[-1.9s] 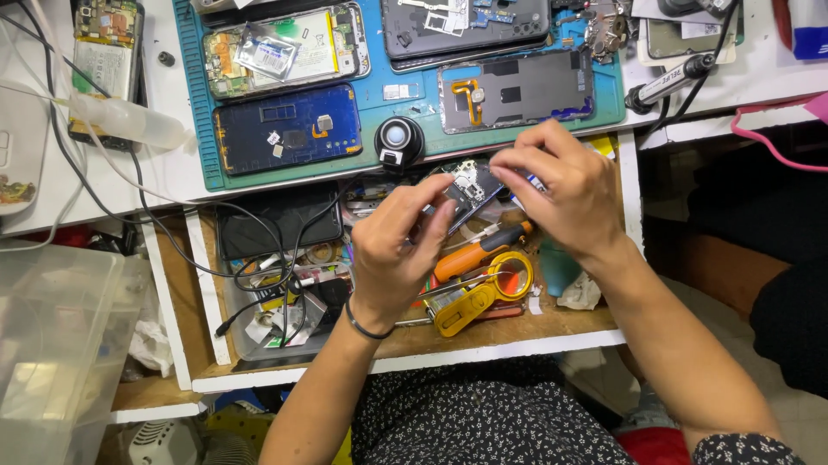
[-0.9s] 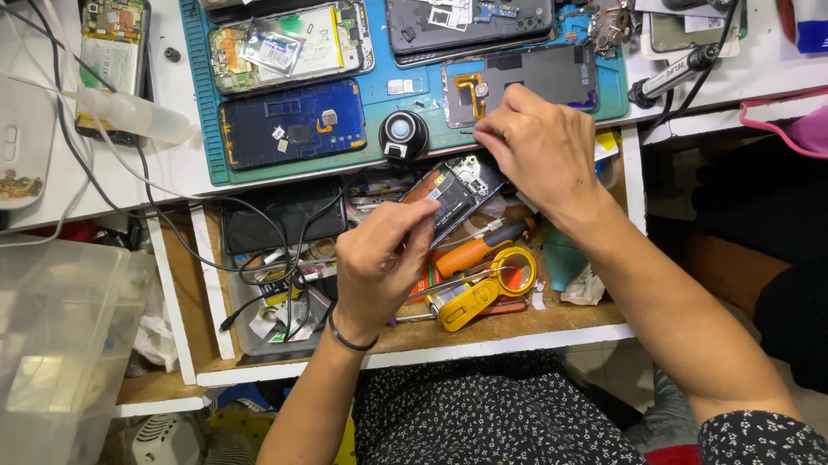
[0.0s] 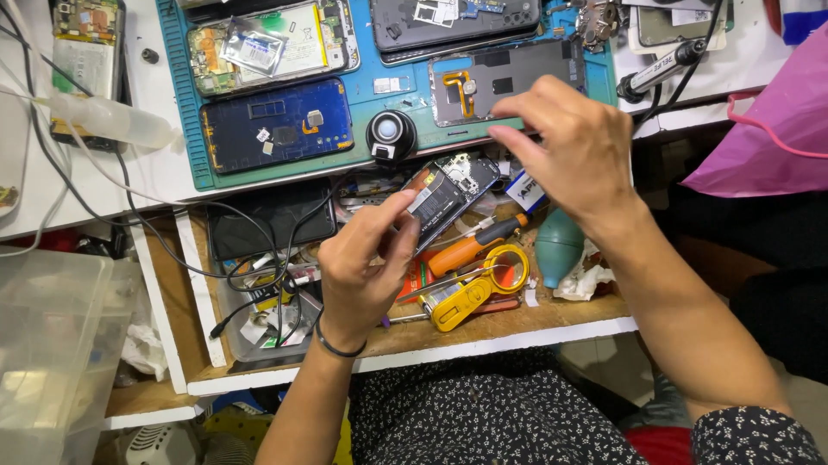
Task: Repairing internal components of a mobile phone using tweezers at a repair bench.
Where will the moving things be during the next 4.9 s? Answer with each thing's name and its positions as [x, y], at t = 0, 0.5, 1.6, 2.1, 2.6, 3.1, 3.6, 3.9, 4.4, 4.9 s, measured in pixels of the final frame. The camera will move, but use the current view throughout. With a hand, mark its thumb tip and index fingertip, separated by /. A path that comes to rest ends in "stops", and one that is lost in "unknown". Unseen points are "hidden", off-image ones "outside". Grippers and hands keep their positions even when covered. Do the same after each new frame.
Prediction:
opened black phone with exposed internals: [441, 199] [441, 199] [441, 199] [441, 199] [441, 199] [441, 199] [436, 198] [431, 204] [432, 220] [429, 232]
left hand: [415, 223]/[412, 197] [435, 231]/[441, 203] [428, 241]/[432, 216] [438, 243]/[442, 218] [432, 243]/[434, 217] [376, 235]/[370, 215] [437, 248]/[409, 174] [429, 250]/[409, 175] [414, 276]/[402, 197] [393, 292]/[390, 208]
right hand: [487, 130]/[494, 113] [563, 245]/[576, 207] [538, 229]/[562, 185] [554, 207]/[554, 193] [569, 209]/[562, 200] [591, 203]/[581, 198] [600, 205]/[588, 197] [604, 209]/[590, 200] [596, 212]/[580, 205] [602, 212]/[585, 207]

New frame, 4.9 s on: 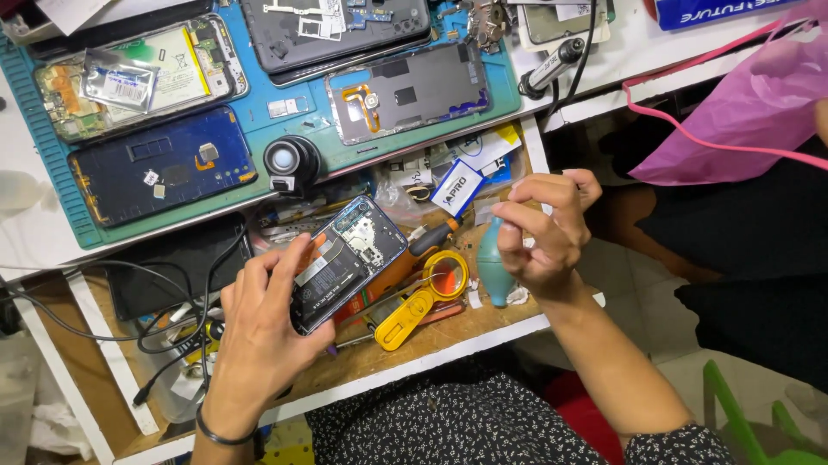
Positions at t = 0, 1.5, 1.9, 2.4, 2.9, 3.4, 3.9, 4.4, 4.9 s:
opened black phone with exposed internals: [339, 265] [364, 227] [372, 219] [285, 249] stops
anti-static packet with blue part: hidden hidden outside outside [823, 73] [677, 201] [355, 192] [325, 184] [322, 187]
anti-static packet with barcode label: hidden hidden hidden outside [789, 111] [681, 226] [403, 180] [391, 181] [389, 178]
left hand: [324, 324]/[304, 238] [361, 272]/[346, 193] [367, 269]/[345, 196] [350, 283]/[342, 251] [361, 296]/[356, 262] [371, 297]/[370, 265] [354, 210]/[348, 192] [359, 206]/[349, 191] [343, 205]/[335, 209]
right hand: [512, 217]/[497, 214] [512, 212]/[494, 214] [636, 190]/[630, 185] [754, 102]/[763, 67] outside/[768, 57] [680, 209]/[646, 180] [350, 195]/[373, 228] [355, 204]/[369, 232] [359, 202]/[369, 229]

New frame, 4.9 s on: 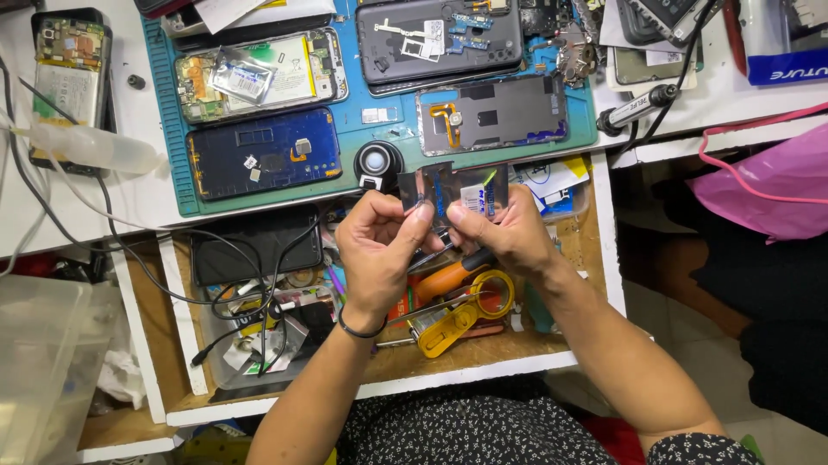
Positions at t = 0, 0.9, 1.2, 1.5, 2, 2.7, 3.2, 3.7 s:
anti-static packet with blue part: [431, 194] [418, 189] [414, 187] [412, 189] [413, 191] [414, 194] [417, 191] [427, 194]
left hand: [429, 212]/[419, 215] [417, 207]/[408, 213] [413, 208]/[404, 213] [412, 210]/[403, 213] [411, 212]/[404, 211] [412, 212]/[404, 209] [415, 213]/[407, 214] [422, 217]/[407, 234]
right hand: [443, 211]/[447, 237] [492, 193]/[449, 214] [483, 192]/[443, 224] [480, 186]/[440, 223] [471, 185]/[450, 226] [461, 201]/[451, 213] [457, 200]/[457, 230] [468, 203]/[470, 224]

